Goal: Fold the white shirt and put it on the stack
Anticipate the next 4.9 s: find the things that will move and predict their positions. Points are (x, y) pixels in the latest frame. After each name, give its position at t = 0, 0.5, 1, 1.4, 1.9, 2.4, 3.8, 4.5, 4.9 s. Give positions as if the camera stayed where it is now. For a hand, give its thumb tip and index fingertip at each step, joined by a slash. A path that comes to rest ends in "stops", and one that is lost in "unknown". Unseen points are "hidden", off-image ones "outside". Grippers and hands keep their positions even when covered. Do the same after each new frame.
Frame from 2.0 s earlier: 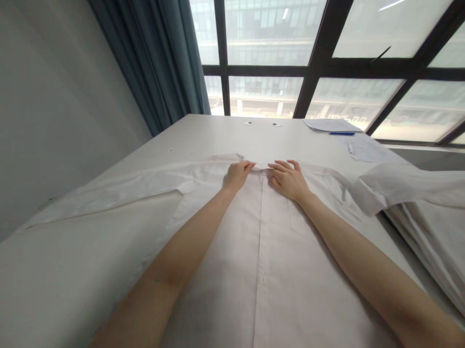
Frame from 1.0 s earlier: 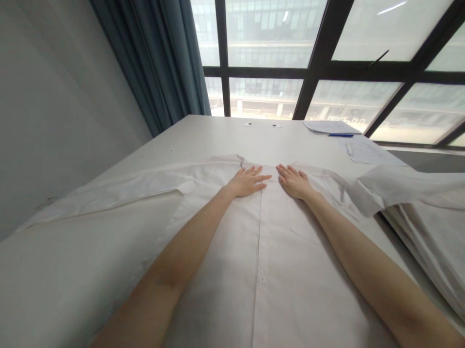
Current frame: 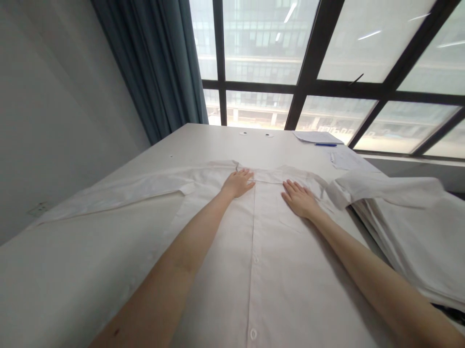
white long-sleeved shirt: (253, 242) (253, 253) (255, 257) (255, 264) (255, 275) (255, 278) (256, 286) (255, 282) (254, 279)
left hand: (254, 182)/(253, 174) (220, 196)/(221, 185) (231, 207)/(234, 197) (226, 219)/(227, 201) (210, 229)/(215, 213) (229, 286)/(235, 249) outside outside outside/(183, 325)
right hand: (283, 194)/(284, 184) (287, 193)/(285, 184) (271, 210)/(266, 201) (288, 225)/(284, 209) (317, 247)/(310, 230) (298, 292)/(290, 255) outside/(290, 344) outside/(354, 342) outside/(344, 328)

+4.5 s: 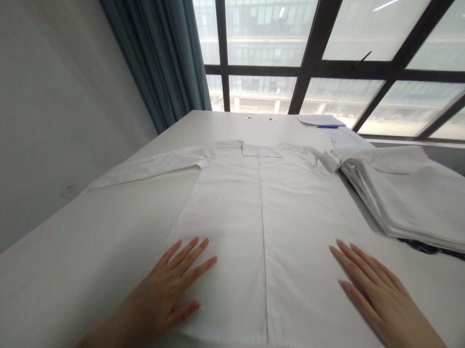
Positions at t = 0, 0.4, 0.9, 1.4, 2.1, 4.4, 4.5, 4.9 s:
left hand: (201, 303)/(216, 262) (201, 255)/(213, 244) (232, 176)/(236, 169) (234, 180)/(235, 168) (258, 182)/(255, 169) (234, 170)/(236, 164) (234, 169)/(237, 163) (233, 164)/(237, 165)
right hand: (340, 287)/(333, 251) (339, 268)/(327, 247) (256, 219)/(245, 205) (235, 269)/(218, 248) (243, 332)/(216, 301) (380, 135)/(379, 119) (347, 141)/(338, 128) (275, 212)/(261, 212)

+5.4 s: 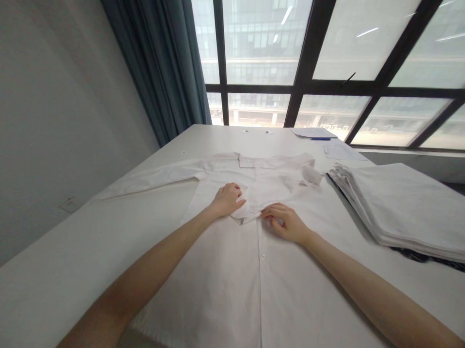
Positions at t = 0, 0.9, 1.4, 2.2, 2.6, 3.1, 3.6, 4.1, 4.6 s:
left hand: (245, 199)/(242, 199) (208, 229)/(212, 208) (222, 267)/(219, 259) (225, 268)/(220, 277) (212, 280)/(219, 271) (209, 253)/(210, 255) (213, 267)/(212, 273) (214, 262)/(209, 274) (216, 273)/(209, 280)
right hand: (271, 220)/(261, 222) (303, 193)/(304, 183) (303, 192)/(300, 185) (312, 184)/(305, 184) (288, 206)/(282, 204) (236, 279)/(228, 276) (235, 272)/(232, 270) (234, 275)/(232, 273) (233, 274)/(232, 274)

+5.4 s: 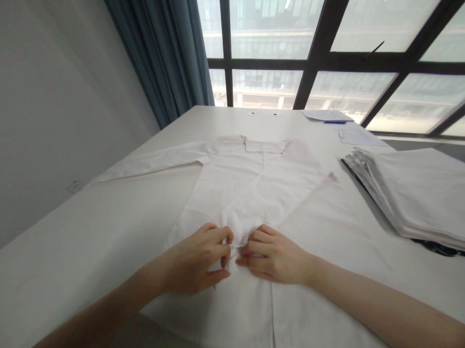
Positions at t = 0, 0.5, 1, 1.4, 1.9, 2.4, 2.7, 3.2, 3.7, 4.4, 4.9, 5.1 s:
white long-sleeved shirt: (266, 217) (266, 217) (266, 216) (267, 216) (266, 216) (266, 219) (265, 218) (265, 212) (265, 209) stops
left hand: (225, 270)/(225, 271) (221, 265)/(222, 265) (218, 261)/(224, 258) (228, 256)/(228, 264) (230, 272)/(251, 249) (235, 258)/(253, 244) (236, 273)/(255, 243) (236, 273)/(254, 240) (220, 220)/(225, 201) (219, 221)/(224, 207) (217, 220)/(223, 205) (223, 229)/(236, 212)
right hand: (245, 267)/(240, 264) (248, 268)/(242, 264) (247, 266)/(241, 259) (249, 263)/(250, 263) (256, 228)/(249, 227) (284, 215)/(268, 202) (271, 199)/(260, 189) (288, 166)/(287, 160) (288, 157)/(284, 150) (297, 153)/(291, 147) (291, 150)/(296, 146) (279, 160)/(277, 153)

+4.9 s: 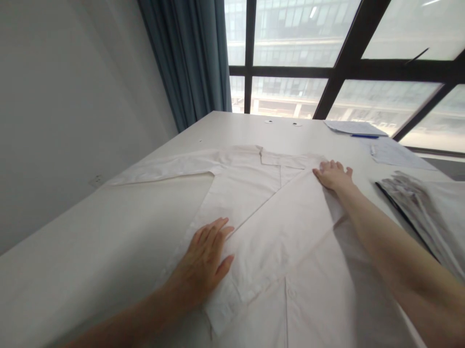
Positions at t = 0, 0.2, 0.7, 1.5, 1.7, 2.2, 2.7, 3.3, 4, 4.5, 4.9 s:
left hand: (226, 252)/(234, 234) (232, 267)/(249, 247) (241, 304)/(266, 274) (241, 307)/(265, 279) (241, 307)/(265, 279) (239, 306)/(265, 275) (239, 307)/(265, 275) (238, 307)/(264, 274) (242, 313)/(264, 275) (244, 317)/(263, 277) (240, 291)/(255, 261)
right hand: (314, 168)/(320, 163) (301, 180)/(298, 171) (303, 201)/(298, 186) (280, 211)/(274, 197) (285, 199)/(284, 185) (309, 174)/(311, 166) (312, 169)/(314, 163) unknown

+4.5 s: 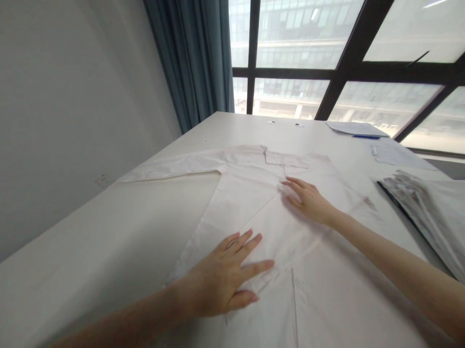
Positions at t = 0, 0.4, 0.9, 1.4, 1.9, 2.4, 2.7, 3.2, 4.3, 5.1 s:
left hand: (256, 300)/(273, 265) (252, 277)/(265, 250) (249, 274)/(268, 267) (248, 281)/(268, 276) (252, 284)/(263, 282) (253, 286)/(274, 268) (250, 284)/(273, 266) (254, 287)/(277, 277) (250, 285)/(275, 269) (248, 286)/(272, 270)
right hand: (287, 196)/(281, 184) (285, 218)/(276, 203) (284, 240)/(275, 229) (283, 256)/(278, 254) (294, 244)/(291, 245) (298, 267)/(283, 263) (290, 253)/(282, 247) (291, 255)/(280, 252) (304, 239)/(298, 244) (291, 248)/(284, 254)

